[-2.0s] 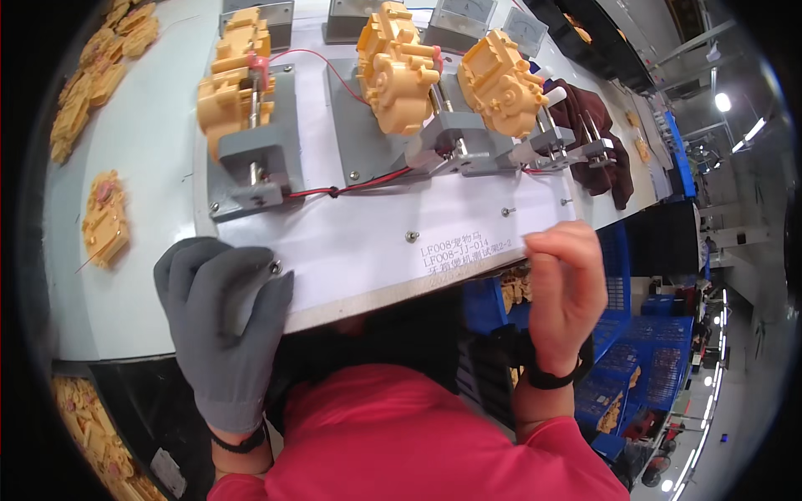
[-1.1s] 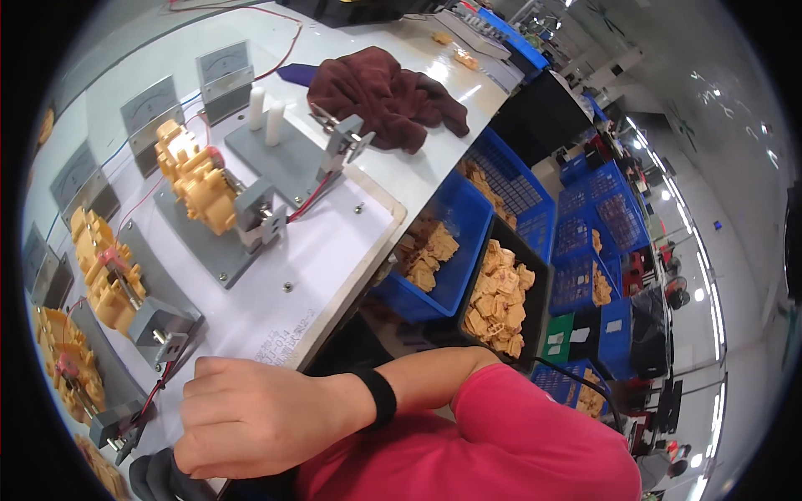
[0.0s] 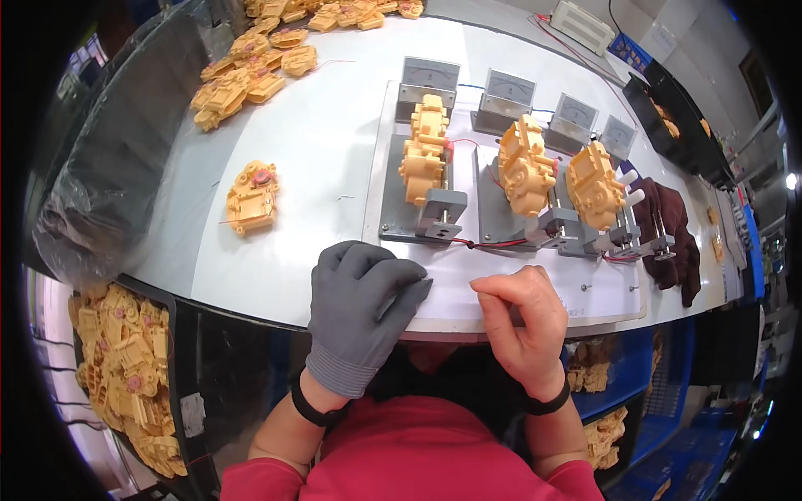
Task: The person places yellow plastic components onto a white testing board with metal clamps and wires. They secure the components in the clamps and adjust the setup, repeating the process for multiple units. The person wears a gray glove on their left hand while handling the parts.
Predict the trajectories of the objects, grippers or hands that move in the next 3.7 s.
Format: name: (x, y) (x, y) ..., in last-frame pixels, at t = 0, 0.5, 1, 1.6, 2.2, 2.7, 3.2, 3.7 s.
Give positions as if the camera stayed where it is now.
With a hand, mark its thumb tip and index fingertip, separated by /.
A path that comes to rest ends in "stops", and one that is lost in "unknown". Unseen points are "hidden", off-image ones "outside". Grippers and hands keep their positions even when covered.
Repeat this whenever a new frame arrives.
left hand: (415, 285)/(410, 274) (423, 282)/(416, 273) (418, 286)/(414, 277) (360, 252)/(357, 238) (368, 256)/(359, 251) (399, 277)/(392, 269) (422, 276)/(413, 267) (418, 277)/(411, 267)
right hand: (474, 294)/(478, 285) (476, 290)/(478, 281) (475, 290)/(477, 282) (444, 276)/(454, 275) (437, 274)/(448, 276) (456, 295)/(464, 287) (472, 284)/(477, 276) (474, 282)/(477, 269)

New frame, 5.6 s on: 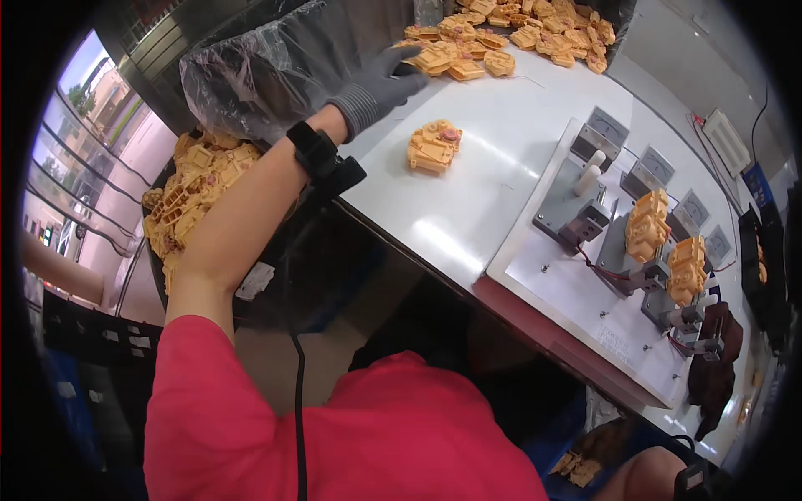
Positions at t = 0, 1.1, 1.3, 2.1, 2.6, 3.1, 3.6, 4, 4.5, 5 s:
left hand: (426, 77)/(417, 52) (457, 137)/(431, 98) (474, 181)/(473, 127) (518, 251)/(537, 207) (512, 253)/(531, 211) (499, 231)/(513, 193) (494, 211)/(500, 177) (500, 211)/(506, 175) (517, 235)/(529, 198) (500, 245)/(513, 197)

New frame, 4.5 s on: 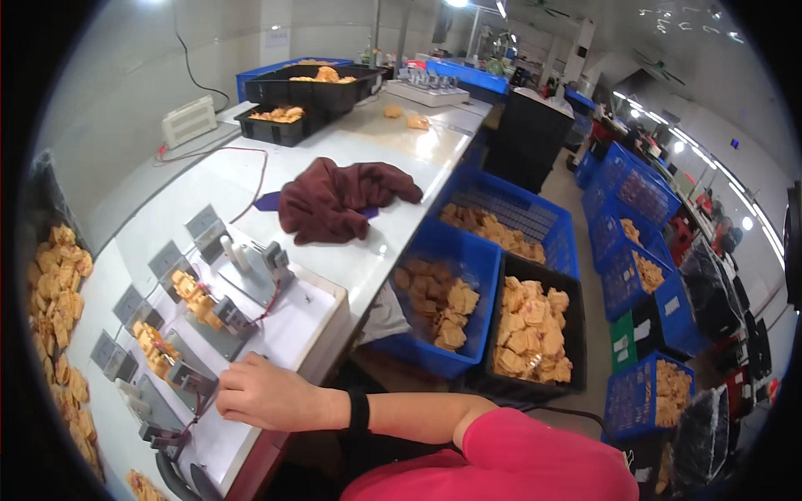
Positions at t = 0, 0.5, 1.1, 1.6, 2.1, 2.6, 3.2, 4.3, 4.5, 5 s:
left hand: (192, 467)/(163, 450) (205, 480)/(167, 460) (207, 467)/(166, 451) (206, 467)/(167, 451) (204, 467)/(164, 450) (205, 467)/(165, 451) (202, 467)/(164, 451) (203, 468)/(165, 451) stops
right hand: (229, 419)/(232, 414) (239, 418)/(235, 413) (250, 404)/(239, 400) (251, 405)/(240, 401) (251, 405)/(243, 402) (252, 413)/(244, 404) (251, 409)/(241, 402) stops

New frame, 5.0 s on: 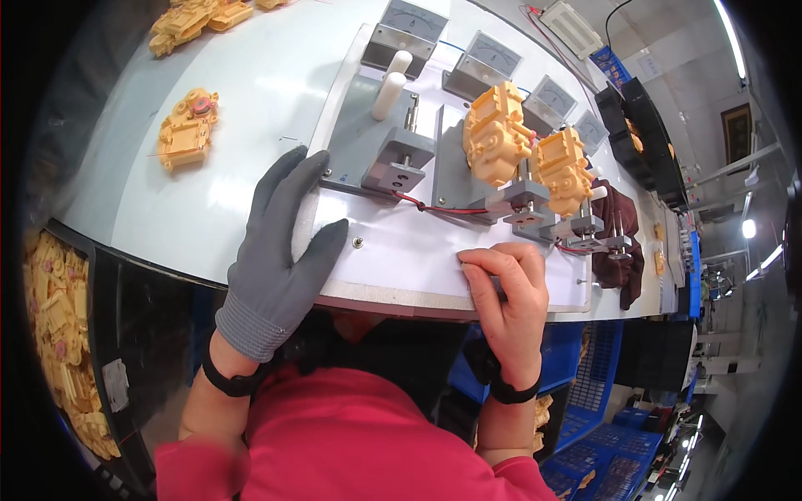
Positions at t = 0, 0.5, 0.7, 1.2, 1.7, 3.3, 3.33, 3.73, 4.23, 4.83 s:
left hand: (326, 230)/(318, 157) (333, 232)/(319, 158) (332, 231)/(320, 157) (336, 230)/(322, 155) (332, 230)/(320, 158) (403, 179)/(421, 101) (400, 182)/(421, 105) (378, 173)/(404, 113) (390, 171)/(411, 122) (379, 172)/(400, 115)
right hand: (466, 269)/(469, 258) (466, 271)/(472, 260) (467, 271)/(473, 259) (467, 267)/(475, 258) (500, 243)/(544, 204) (452, 257)/(462, 253) stops

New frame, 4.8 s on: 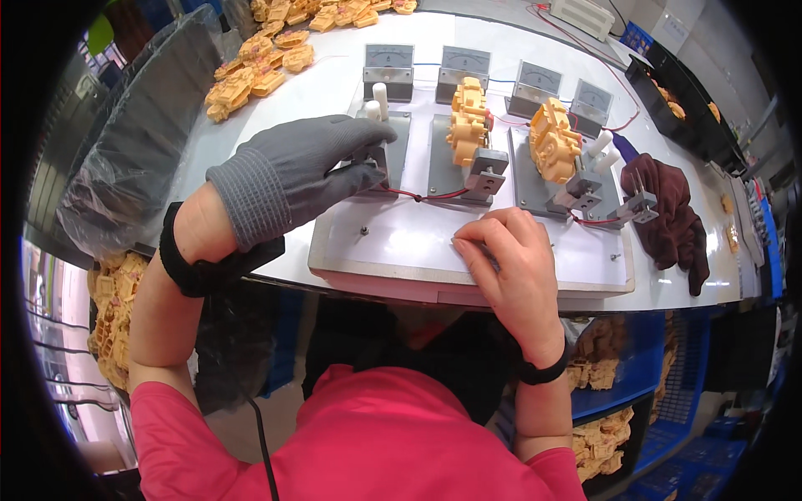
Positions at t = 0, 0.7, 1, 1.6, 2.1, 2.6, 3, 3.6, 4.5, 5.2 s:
yellow plastic gearbox: (469, 120) (469, 120) (469, 120) outside hidden hidden hidden hidden hidden hidden
left hand: (367, 175)/(381, 132) (371, 177)/(386, 139) (424, 127)/(460, 85) outside (101, 133)/(94, 121) (344, 265)/(318, 194) (348, 271)/(321, 199) unknown
right hand: (463, 245)/(468, 240) (475, 240)/(501, 205) (462, 209)/(488, 157) (487, 218)/(494, 196) (463, 220)/(486, 175) (552, 252)/(559, 250) (550, 253)/(555, 250) (546, 259)/(556, 252) (590, 242)/(606, 224) (558, 257)/(560, 246)

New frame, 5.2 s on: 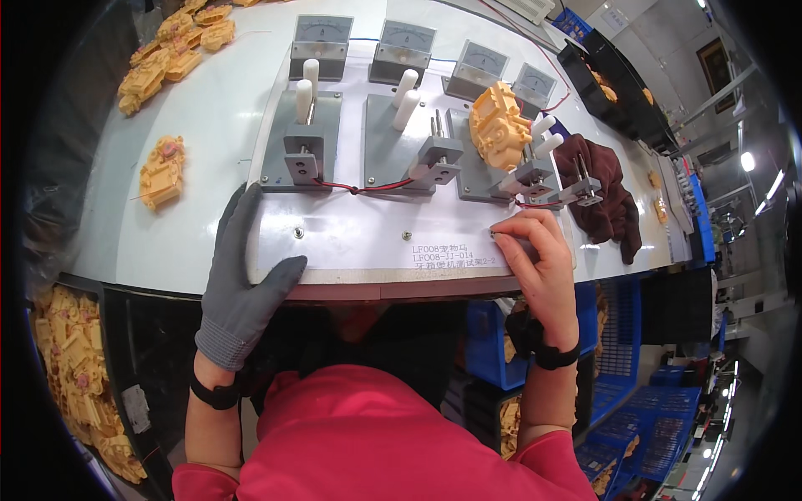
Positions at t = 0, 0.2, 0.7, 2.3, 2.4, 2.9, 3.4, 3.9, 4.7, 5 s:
yellow plastic gearbox: (499, 125) (499, 125) (499, 125) (497, 132) (497, 131) outside hidden hidden hidden hidden
yellow plastic gearbox: (162, 172) (162, 172) (162, 172) (162, 172) (162, 172) (162, 172) (162, 172) (157, 146) (196, 94) (202, 98)
left hand: (288, 265)/(252, 189) (291, 266)/(252, 189) (293, 267)/(252, 191) (466, 130)/(490, 128) (467, 134)/(488, 129) outside (95, 119)/(90, 100) (183, 123)/(176, 114) (181, 79)/(205, 92) (187, 82)/(212, 101)
right hand: (500, 240)/(502, 229) (500, 239)/(501, 230) (499, 235)/(503, 229) (490, 194)/(517, 172) (490, 195)/(515, 176) (511, 209)/(531, 188) (523, 209)/(546, 180) (482, 244)/(512, 207) (310, 215)/(318, 152) (307, 220)/(314, 149)

